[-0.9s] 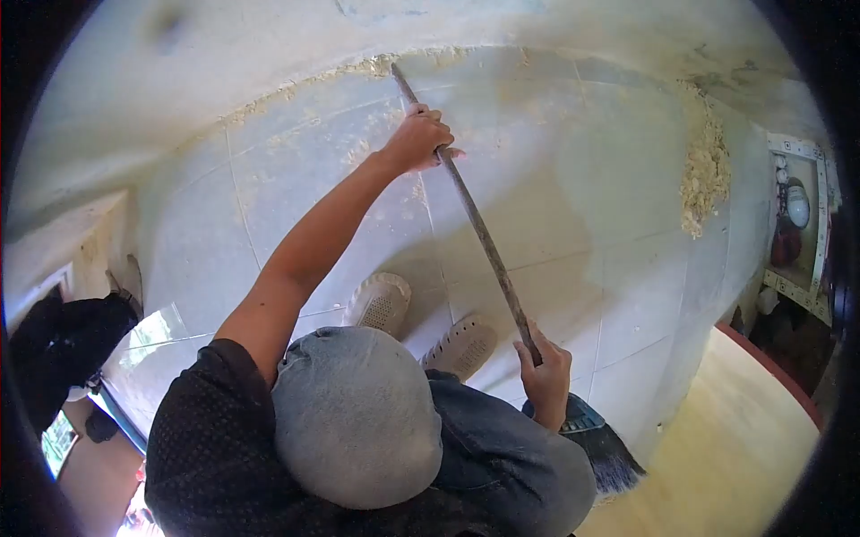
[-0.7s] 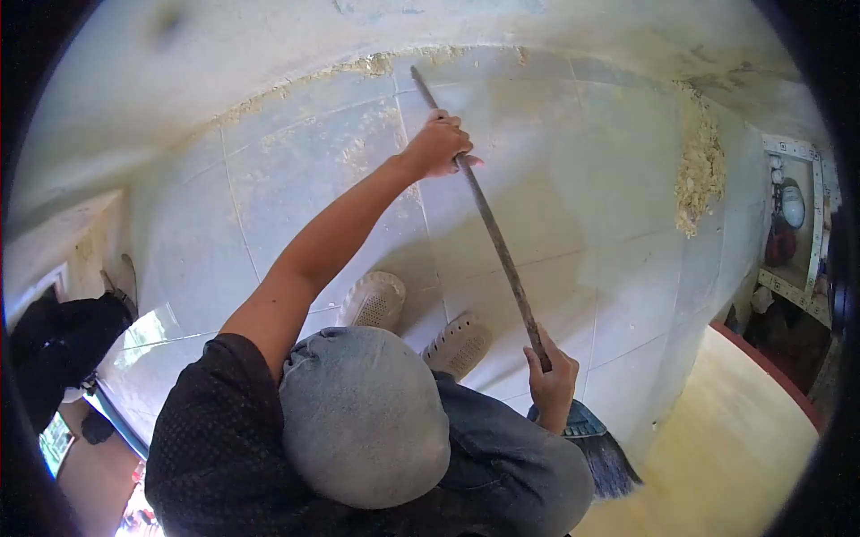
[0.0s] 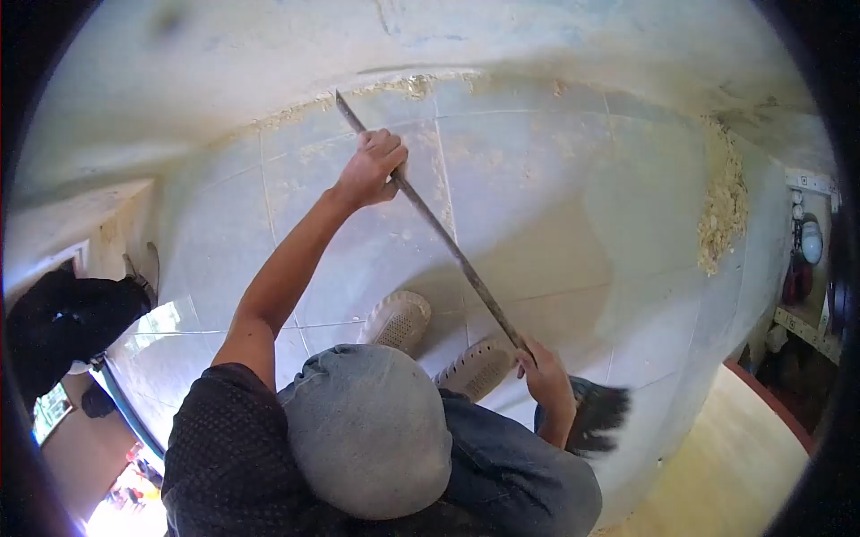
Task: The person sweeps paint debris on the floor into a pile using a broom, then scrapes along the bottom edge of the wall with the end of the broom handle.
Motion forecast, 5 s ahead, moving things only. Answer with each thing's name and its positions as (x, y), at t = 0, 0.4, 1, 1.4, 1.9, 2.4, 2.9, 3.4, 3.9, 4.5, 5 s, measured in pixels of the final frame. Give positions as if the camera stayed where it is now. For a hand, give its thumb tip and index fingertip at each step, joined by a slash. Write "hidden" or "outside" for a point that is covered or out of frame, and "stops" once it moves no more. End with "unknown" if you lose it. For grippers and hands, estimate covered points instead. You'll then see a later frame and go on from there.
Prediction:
long-handled broom with dark bristles: (470, 274) (454, 275) (429, 266) (444, 263) (439, 270) (467, 268) (511, 266) (464, 272) (474, 277) (493, 279) (504, 277)
left hand: (402, 164)/(395, 163) (377, 184)/(382, 178) (364, 185)/(373, 165) (382, 177)/(385, 162) (370, 176)/(370, 166) (413, 171)/(414, 162) (469, 171)/(476, 160) (411, 177)/(412, 166) (425, 177)/(425, 168) (452, 176)/(457, 166) (464, 176)/(468, 166)
right hand: (516, 353)/(517, 337) (496, 335)/(500, 335) (474, 329)/(469, 340) (482, 336)/(482, 343) (475, 340)/(479, 343) (495, 355)/(497, 354) (525, 359)/(523, 364) (495, 353)/(497, 353) (502, 356)/(501, 360) (511, 361)/(508, 369) (514, 363)/(513, 371)

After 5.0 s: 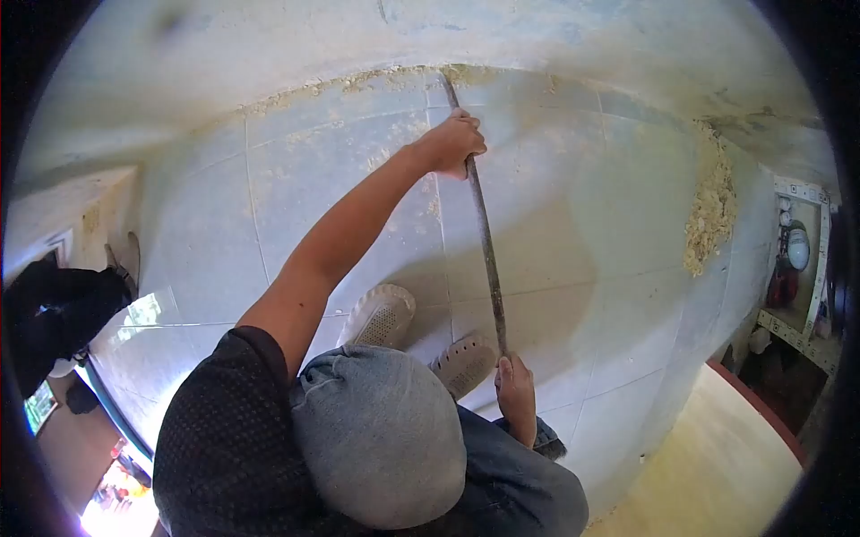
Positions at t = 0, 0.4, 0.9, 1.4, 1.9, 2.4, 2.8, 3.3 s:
long-handled broom with dark bristles: (492, 273) (463, 277) (472, 278) (500, 305) (502, 296) (508, 292) stops
left hand: (454, 168)/(459, 159) (419, 172)/(420, 163) (428, 169)/(427, 160) (455, 201)/(461, 196) (467, 188)/(456, 187) (464, 172)/(456, 173) (453, 171)/(456, 168) (456, 168)/(457, 165)
right hand: (501, 360)/(500, 367) (490, 360)/(486, 367) (494, 359)/(493, 365) (516, 394)/(527, 383) (522, 389)/(535, 377) (529, 377)/(539, 366) (522, 371)/(534, 360) (518, 368)/(530, 358)

